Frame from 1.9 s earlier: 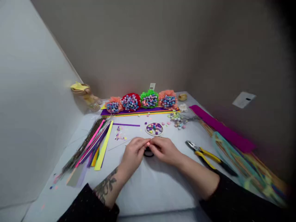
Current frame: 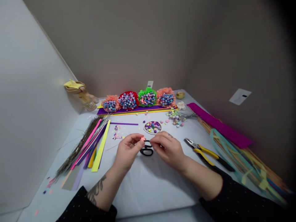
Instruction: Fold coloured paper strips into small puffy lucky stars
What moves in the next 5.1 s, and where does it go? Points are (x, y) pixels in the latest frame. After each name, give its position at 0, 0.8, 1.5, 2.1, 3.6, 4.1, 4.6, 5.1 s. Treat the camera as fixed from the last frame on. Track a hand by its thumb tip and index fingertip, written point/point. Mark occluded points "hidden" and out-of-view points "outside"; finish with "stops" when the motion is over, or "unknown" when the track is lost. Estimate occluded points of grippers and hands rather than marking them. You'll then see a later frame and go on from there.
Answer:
small pink paper star: (142, 139) (144, 140) (144, 141) (145, 142) (146, 146) (145, 144) stops
left hand: (144, 141)/(142, 137) (146, 142)/(143, 139) (145, 142)/(144, 140) (144, 143)/(145, 142) stops

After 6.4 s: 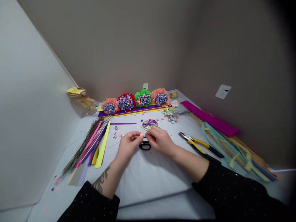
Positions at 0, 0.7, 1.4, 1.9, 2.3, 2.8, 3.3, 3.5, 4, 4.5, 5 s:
right hand: (149, 136)/(147, 139) (149, 136)/(148, 141) (149, 136)/(149, 141) (148, 138)/(149, 143) (150, 138)/(150, 144) (150, 136)/(149, 141) (150, 136)/(150, 142) (149, 138)/(148, 144) (149, 139)/(149, 145) (150, 137)/(148, 142) (149, 137)/(149, 141)

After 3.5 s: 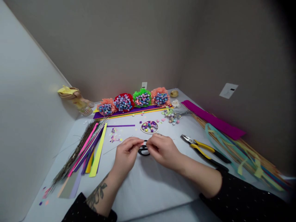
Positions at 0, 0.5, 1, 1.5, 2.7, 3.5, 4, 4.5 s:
left hand: (141, 144)/(145, 143) (143, 146)/(146, 144) (141, 143)/(141, 142) (141, 142)/(139, 135) (144, 148)/(146, 149) (142, 144)/(142, 137) (140, 145)/(142, 142) (141, 144)/(145, 142)
right hand: (150, 144)/(149, 150) (149, 144)/(150, 151) (150, 142)/(148, 148) (150, 142)/(150, 147) (146, 151)/(150, 153) (150, 144)/(148, 150) (148, 144)/(145, 144) (147, 141)/(145, 145)

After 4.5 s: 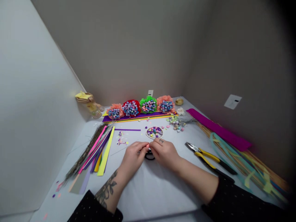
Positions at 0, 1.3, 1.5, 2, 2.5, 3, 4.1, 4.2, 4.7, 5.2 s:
small pink paper star: (148, 146) (149, 145) (148, 147) (145, 148) (144, 146) (141, 146) (137, 145) (135, 143) (137, 145) (130, 139)
thin metal wire stem: hidden hidden hidden hidden hidden (146, 148) (143, 147) (143, 146) (144, 147) (139, 145)
left hand: (147, 148)/(150, 146) (147, 149)/(150, 142) (146, 150)/(150, 146) (146, 148)/(148, 146) (147, 149)/(146, 141) (146, 147)/(143, 141) (143, 144)/(138, 141) (142, 142)/(137, 138) (143, 143)/(138, 140) (136, 139)/(131, 136)

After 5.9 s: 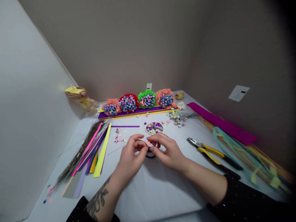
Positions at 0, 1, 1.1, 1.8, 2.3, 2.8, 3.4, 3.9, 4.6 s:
small pink paper star: (148, 144) (147, 145) hidden hidden hidden (145, 132) (138, 131) (140, 137) (145, 144)
thin metal wire stem: hidden hidden hidden hidden hidden (143, 139) (143, 140) (144, 144) hidden
left hand: (146, 147)/(143, 138) (143, 147)/(147, 151) (144, 148)/(147, 153) (145, 151)/(148, 155) (143, 147)/(145, 153) (143, 143)/(142, 147) (134, 136)/(136, 130) (140, 140)/(140, 138) (144, 145)/(148, 142)
right hand: (153, 147)/(147, 142) (153, 144)/(149, 147) (152, 145)/(149, 148) (154, 148)/(150, 152) (153, 144)/(149, 146) (153, 144)/(151, 130) (147, 152)/(149, 154) (149, 150)/(149, 154) (154, 145)/(152, 149)

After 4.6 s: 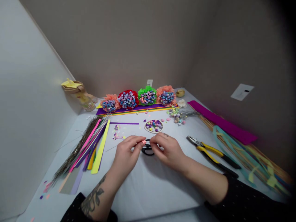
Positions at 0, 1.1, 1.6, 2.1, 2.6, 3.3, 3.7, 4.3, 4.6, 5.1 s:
small pink paper star: (144, 142) (148, 146) (145, 142) (145, 142) (147, 145) (148, 145) (148, 146) (151, 142) (161, 129) (160, 129)
thin metal wire stem: hidden hidden hidden hidden hidden hidden hidden (145, 144) (144, 134) (146, 136)
left hand: (143, 143)/(147, 140) (148, 147)/(150, 145) (145, 143)/(146, 143) (146, 144)/(146, 142) (148, 147)/(149, 145) (145, 147)/(147, 148) (145, 149)/(149, 149) (137, 142)/(139, 146) (128, 135)/(128, 140) (133, 137)/(133, 129)
right hand: (153, 143)/(151, 147) (154, 146)/(152, 152) (154, 143)/(152, 148) (154, 144)/(153, 148) (153, 146)/(151, 150) (154, 144)/(152, 150) (154, 146)/(150, 151) (153, 141)/(151, 142) (164, 129)/(159, 127) (163, 130)/(163, 119)

